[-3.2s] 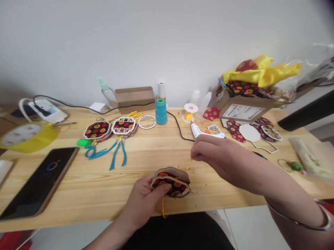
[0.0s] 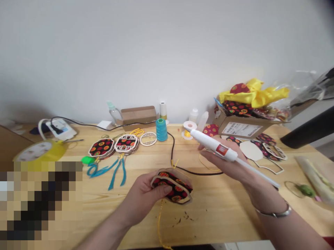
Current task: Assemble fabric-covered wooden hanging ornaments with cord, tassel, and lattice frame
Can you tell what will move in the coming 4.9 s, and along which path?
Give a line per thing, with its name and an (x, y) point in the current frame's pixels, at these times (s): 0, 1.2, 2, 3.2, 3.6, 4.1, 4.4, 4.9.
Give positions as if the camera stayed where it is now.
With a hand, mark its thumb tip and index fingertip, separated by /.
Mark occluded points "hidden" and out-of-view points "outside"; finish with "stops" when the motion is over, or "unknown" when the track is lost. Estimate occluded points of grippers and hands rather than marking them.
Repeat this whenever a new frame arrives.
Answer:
fabric-covered wooden ornament with yellow cord and teal tassel: (172, 187) (185, 192) (183, 187) (174, 179) (168, 174) stops
white hot glue gun: (215, 146) (202, 155) (198, 159) (217, 150) (215, 163) (212, 167) (213, 166) (215, 164)
left hand: (175, 187)/(186, 183) (184, 193)/(195, 192) (187, 188)/(196, 186) (176, 179)/(184, 178) (170, 174)/(177, 171) (172, 176)/(178, 173) stops
right hand: (203, 151)/(204, 153) (187, 173)/(189, 170) (185, 170)/(187, 171) (208, 163)/(202, 159) (210, 178)/(212, 179) (205, 183)/(210, 179) (206, 181)/(211, 178) (208, 179)/(212, 177)

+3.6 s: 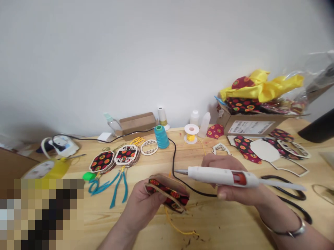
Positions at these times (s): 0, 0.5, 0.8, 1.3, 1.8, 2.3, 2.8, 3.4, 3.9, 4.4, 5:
fabric-covered wooden ornament with yellow cord and teal tassel: (168, 192) (169, 194) (168, 193) (169, 194) (169, 194) (169, 194) (169, 193) (169, 194) (170, 191) (173, 202) (180, 201)
white hot glue gun: (222, 177) (219, 183) (220, 181) (222, 179) (221, 181) (218, 183) (222, 177) (209, 165) (212, 165) stops
left hand: (170, 194)/(179, 187) (172, 196)/(180, 191) (171, 196)/(179, 189) (171, 195)/(180, 192) (169, 197)/(179, 189) (173, 195)/(179, 186) (173, 196)/(181, 189) (171, 195)/(180, 191) (171, 191)/(179, 183) (176, 205)/(180, 196) (182, 203)/(189, 194)
right hand: (218, 199)/(221, 195) (213, 206)/(219, 194) (213, 203)/(220, 193) (215, 202)/(221, 192) (214, 206)/(221, 193) (213, 209)/(221, 195) (213, 197)/(222, 191) (209, 163)/(212, 163) (218, 163)/(208, 157) (186, 195)/(171, 178) (183, 194)/(178, 189)

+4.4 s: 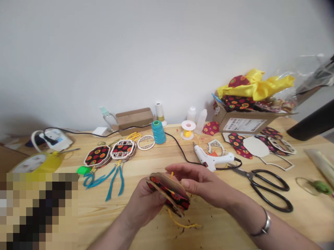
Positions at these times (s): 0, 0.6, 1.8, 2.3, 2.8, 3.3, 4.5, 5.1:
fabric-covered wooden ornament with yellow cord and teal tassel: (169, 192) (175, 192) (179, 187) (179, 187) (179, 187) (180, 188) (181, 190) (181, 191)
left hand: (171, 195)/(176, 187) (178, 193)/(185, 185) (181, 188)/(184, 177) (182, 188)/(184, 181) (182, 187)/(184, 180) (183, 189)/(185, 178) (184, 191)/(187, 178) (184, 192)/(186, 180)
right hand: (182, 185)/(167, 171) (179, 185)/(173, 181) (199, 167)/(199, 171) (199, 163)/(199, 167) (198, 167)/(196, 171) (197, 169)/(195, 173) (198, 181)/(192, 174) (193, 182)/(191, 178)

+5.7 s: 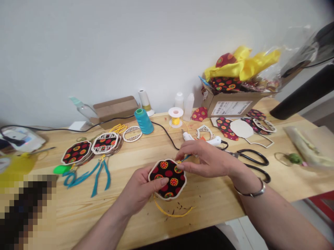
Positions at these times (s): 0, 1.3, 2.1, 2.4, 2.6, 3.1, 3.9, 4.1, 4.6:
fabric-covered wooden ornament with yellow cord and teal tassel: (168, 179) (165, 175) (157, 165) (159, 166) (160, 166) (167, 178) (165, 179) (164, 181) (162, 182)
left hand: (170, 180)/(172, 168) (168, 175)/(172, 168) (160, 166)/(162, 158) (163, 167)/(164, 159) (163, 171)/(166, 161) (159, 164)/(167, 161) (160, 164)/(168, 162) (164, 166)/(169, 162) (162, 166)/(166, 165)
right hand: (178, 168)/(178, 164) (181, 140)/(179, 140) (165, 156)/(171, 160) (168, 156)/(174, 160) (169, 155)/(176, 161) (173, 164)/(178, 168) (172, 165)/(178, 170) (170, 167)/(178, 172) (168, 168)/(176, 174)

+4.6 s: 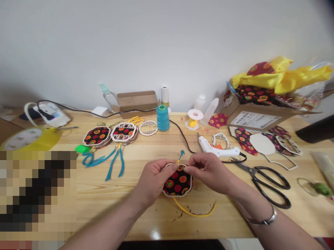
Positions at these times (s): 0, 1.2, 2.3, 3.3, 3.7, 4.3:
fabric-covered wooden ornament with yellow cord and teal tassel: (177, 181) (181, 190) (182, 192) (180, 187) (181, 189) (183, 192)
left hand: (180, 165)/(182, 165) (186, 176)/(187, 180) (186, 176)/(187, 184) (185, 174)/(187, 176) (186, 174)/(187, 180) (187, 177)/(187, 186)

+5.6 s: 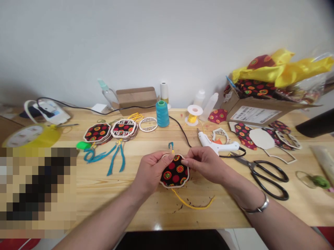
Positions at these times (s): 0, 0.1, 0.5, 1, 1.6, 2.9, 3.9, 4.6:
fabric-covered wooden ornament with yellow cord and teal tassel: (174, 172) (174, 171) (180, 161) (184, 155) (183, 154) (178, 140) (172, 167) (172, 167)
left hand: (176, 154)/(177, 160) (176, 154)/(177, 159) (175, 152)/(180, 153) (176, 154)/(176, 156) (174, 154)/(174, 155) (151, 145)/(166, 142) (160, 174)/(168, 175) (166, 181)/(168, 171)
right hand: (181, 160)/(188, 166) (181, 160)/(188, 166) (188, 152)/(195, 158) (192, 146)/(200, 154) (191, 147)/(198, 154) (204, 142)/(194, 147) (186, 174)/(187, 174) (191, 174)/(181, 174)

